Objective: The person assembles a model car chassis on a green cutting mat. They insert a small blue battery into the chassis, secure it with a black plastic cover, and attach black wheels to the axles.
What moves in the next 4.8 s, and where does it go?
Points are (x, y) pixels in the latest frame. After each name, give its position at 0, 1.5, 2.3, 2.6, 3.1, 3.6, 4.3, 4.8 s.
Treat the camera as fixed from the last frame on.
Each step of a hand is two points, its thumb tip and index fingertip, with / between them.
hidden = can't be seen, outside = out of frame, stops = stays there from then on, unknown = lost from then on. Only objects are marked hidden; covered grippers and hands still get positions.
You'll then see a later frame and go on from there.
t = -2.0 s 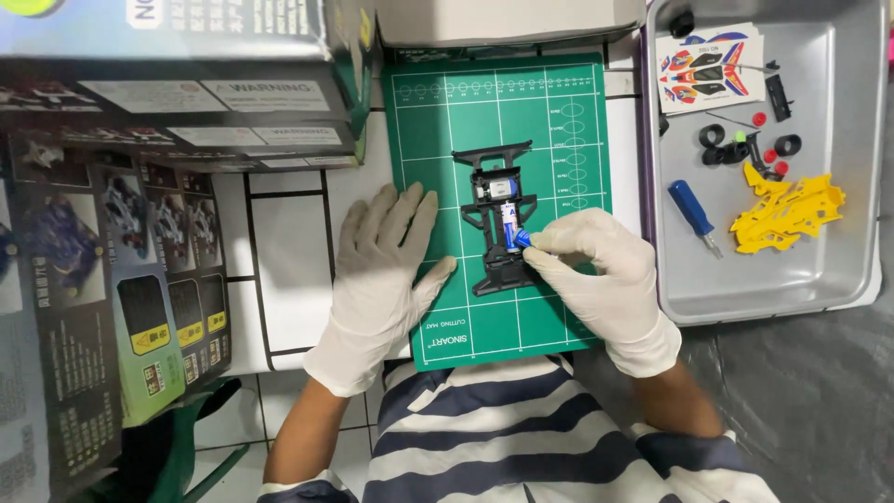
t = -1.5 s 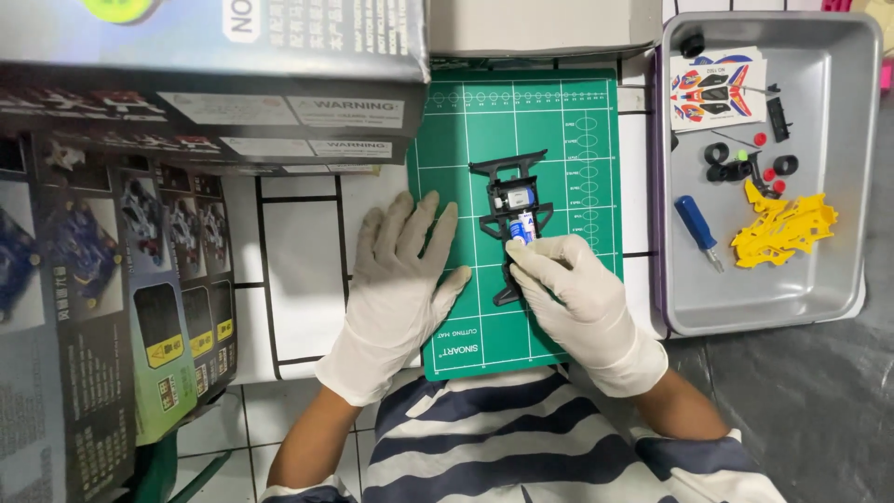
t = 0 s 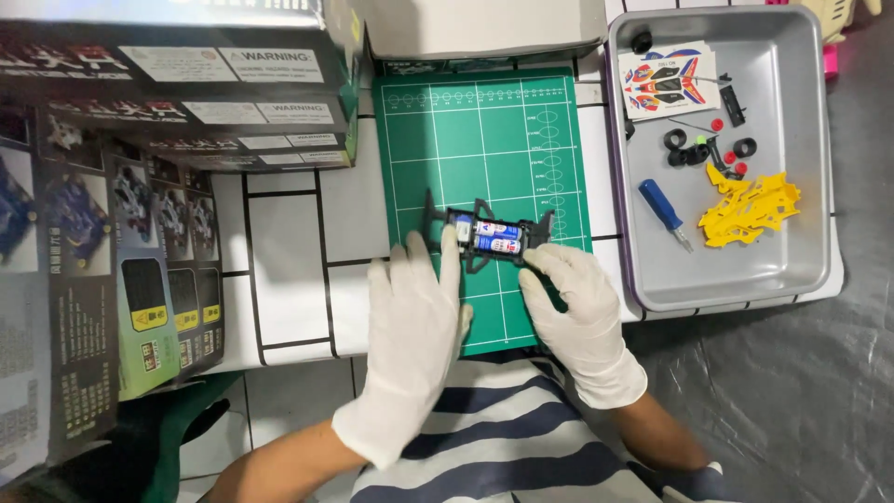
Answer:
black model car chassis: (487, 235) (478, 224) (478, 224) (477, 225) (485, 231) (487, 229) (488, 231) (507, 231)
blue and white battery: (497, 231) (471, 224) (469, 224) (468, 224) (480, 225) (479, 217) (475, 224) (539, 211)
blue and white battery: (496, 245) (485, 222) (484, 222) (483, 222) (493, 224) (489, 218) (495, 217) (542, 228)
left hand: (468, 309)/(450, 231) (468, 191)/(472, 203) (464, 192)/(465, 192) (465, 190)/(464, 190) (467, 191)/(461, 219) (470, 230)/(450, 198) (478, 252)/(474, 204) (539, 221)/(553, 189)
right hand: (524, 269)/(524, 256) (487, 217)/(496, 188) (487, 216)/(491, 194) (487, 215)/(490, 193) (498, 224)/(513, 181) (485, 241)/(498, 183) (485, 237)/(499, 188) (511, 223)/(532, 191)

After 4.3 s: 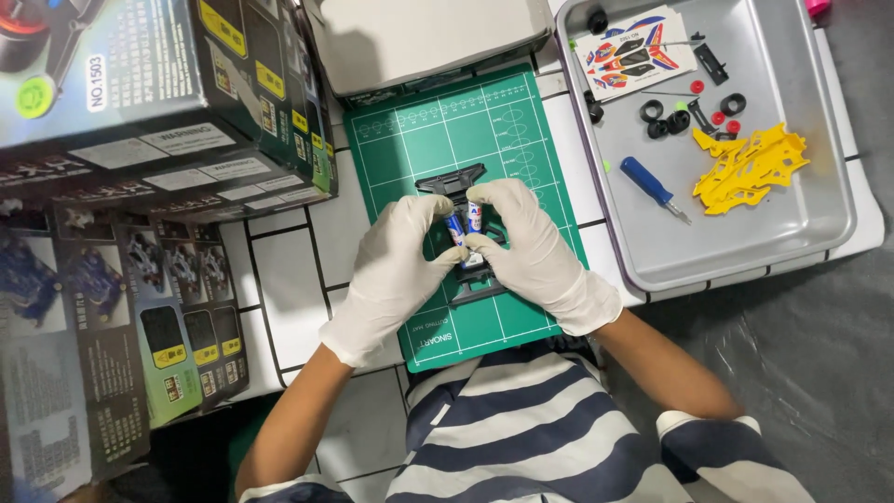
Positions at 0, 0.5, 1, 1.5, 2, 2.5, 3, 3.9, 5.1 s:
blue and white battery: (455, 229) (495, 209) (648, 221) (619, 206) stops
blue and white battery: (474, 219) (511, 223) (673, 215) (635, 207) stops
left hand: (461, 256)/(448, 210) (495, 219)/(497, 187) (440, 218)/(433, 198) (459, 226)/(433, 215) (441, 222)/(430, 204) (437, 204)/(442, 214) (422, 211)/(431, 218) (423, 212)/(417, 244) (452, 192)/(444, 218)
right hand: (463, 240)/(466, 192) (474, 225)/(487, 191) (645, 221)/(660, 188) (623, 217)/(633, 183) (484, 241)/(471, 206) (469, 237)/(463, 197) (476, 249)/(468, 205) (708, 27)/(694, 33) (485, 183)/(473, 181)

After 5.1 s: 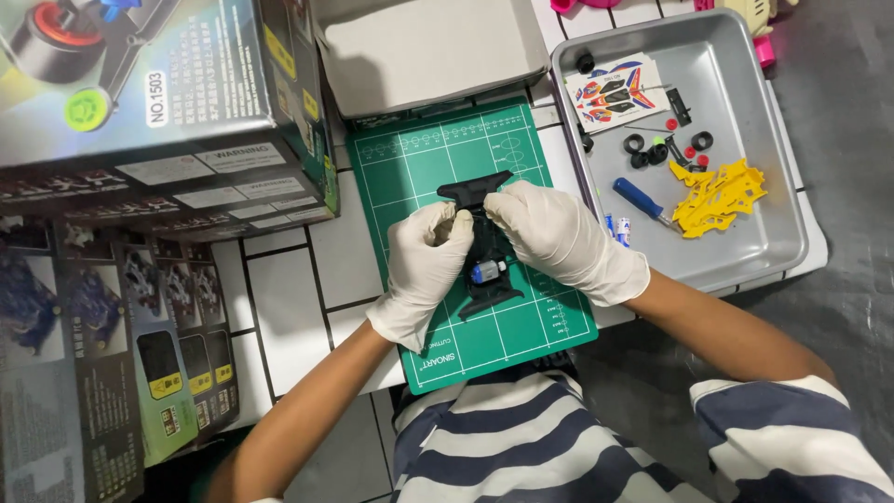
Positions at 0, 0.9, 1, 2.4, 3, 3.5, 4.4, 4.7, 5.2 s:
black model car chassis: (483, 245) (485, 243) (488, 244) (479, 226) (489, 233) stops
flat black plastic cover: (679, 106) (679, 106) (679, 106) (679, 106) (696, 97) (601, 128) (518, 208) (525, 202) (527, 193)
left hand: (462, 212)/(456, 236) (463, 212)/(462, 231) (468, 215)/(468, 229) (455, 205)/(452, 211) (460, 206)/(463, 229) (449, 205)/(452, 205) (454, 209)/(456, 210) stops
right hand: (500, 203)/(487, 201) (500, 212)/(513, 165) (496, 212)/(505, 174) (736, 93)/(755, 120) (699, 107)/(693, 100) (608, 136)/(607, 133) (518, 230)/(524, 217) (556, 188)/(538, 175) (533, 209)/(534, 194)

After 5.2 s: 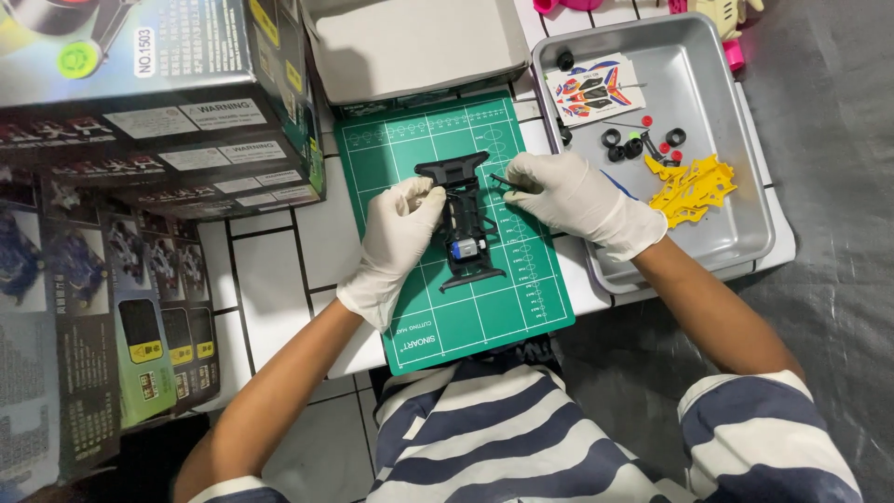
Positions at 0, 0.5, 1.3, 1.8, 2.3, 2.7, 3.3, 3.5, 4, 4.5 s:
flat black plastic cover: (506, 183) (493, 181) (493, 197) (509, 168) (456, 179) (455, 183) (449, 183) (452, 185) stops
right hand: (510, 198)/(512, 183) (501, 186)/(493, 173) (507, 203)/(492, 195) (513, 176)/(508, 148) (469, 185)/(466, 180) (463, 190)/(463, 190) (461, 192)/(463, 194) (492, 165)/(492, 167) (464, 180)/(472, 190) (467, 184)/(476, 189)

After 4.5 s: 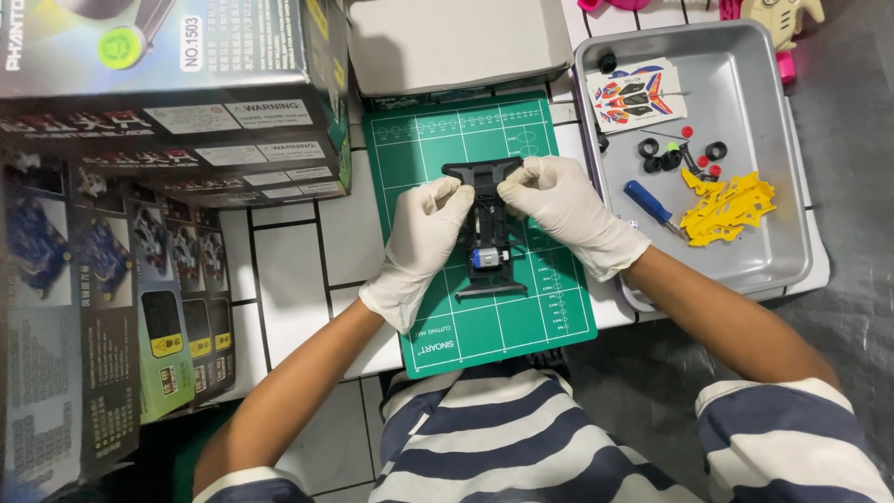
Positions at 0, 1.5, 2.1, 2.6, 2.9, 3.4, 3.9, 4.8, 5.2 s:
black model car chassis: (487, 228) (468, 216) (485, 229) (482, 228) (484, 228) (484, 230) (482, 235) (469, 241) (466, 245)
flat black plastic cover: (485, 186) (467, 179) (484, 191) (479, 190) (479, 191) hidden hidden (467, 199) (467, 201)
narrow black plastic clip: (691, 159) (714, 159) (696, 138) (698, 135) (609, 147) (475, 211) (474, 218) hidden hidden
left hand: (466, 192)/(467, 197) (449, 180)/(436, 157) (459, 195)/(441, 160) (457, 195)/(440, 164) (455, 195)/(440, 169) (453, 196)/(437, 179) (444, 180)/(422, 183) (441, 171)/(416, 199) (443, 173)/(423, 198)
right hand: (497, 189)/(506, 194) (698, 161)/(700, 136) (694, 155)/(695, 145) (707, 144)/(703, 141) (613, 157)/(600, 142) (479, 214)/(461, 201) (483, 222)/(458, 208) (484, 232)/(463, 224) (471, 222)/(464, 225)

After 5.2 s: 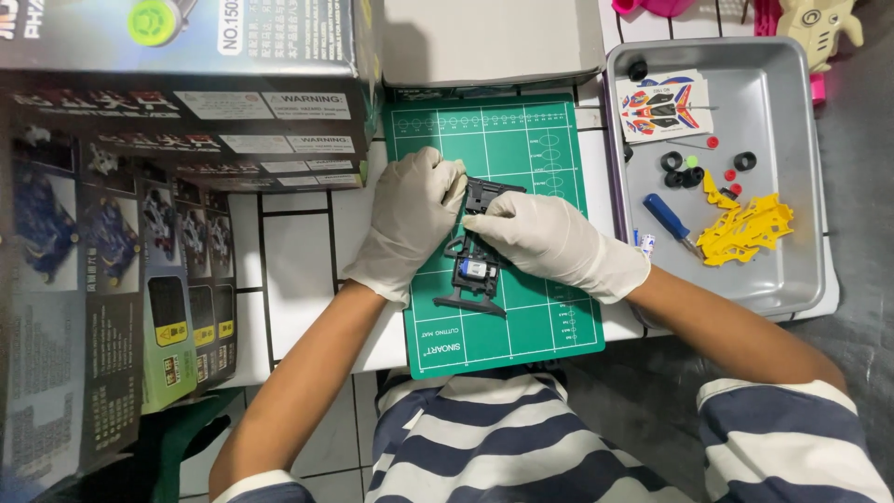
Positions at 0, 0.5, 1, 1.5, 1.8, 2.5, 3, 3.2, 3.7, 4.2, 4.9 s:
black model car chassis: (481, 247) (480, 244) (476, 245) (479, 247) (484, 245) (485, 245) (488, 243) (487, 243) (490, 244) (495, 241) (505, 202)
flat black plastic cover: (485, 203) (474, 201) (477, 200) hidden hidden hidden hidden hidden hidden (496, 201) (510, 164)
left hand: (463, 172)/(441, 196) (461, 175)/(444, 195) (457, 168)/(450, 196) (469, 188)/(451, 195) (459, 184)/(447, 193) (454, 185)/(446, 195) (457, 183)/(449, 185) (461, 187)/(451, 181) (457, 185)/(446, 189) (479, 194)/(447, 196) (487, 207)/(477, 179)
right hand: (486, 224)/(479, 227) (498, 214)/(484, 193) (480, 233)/(460, 219) (482, 233)/(460, 221) (488, 234)/(471, 218) (488, 240)/(468, 227) (486, 229)/(465, 222) (486, 228)/(466, 225) (486, 228)/(478, 237) (533, 201)/(528, 192) (520, 205)/(521, 200)

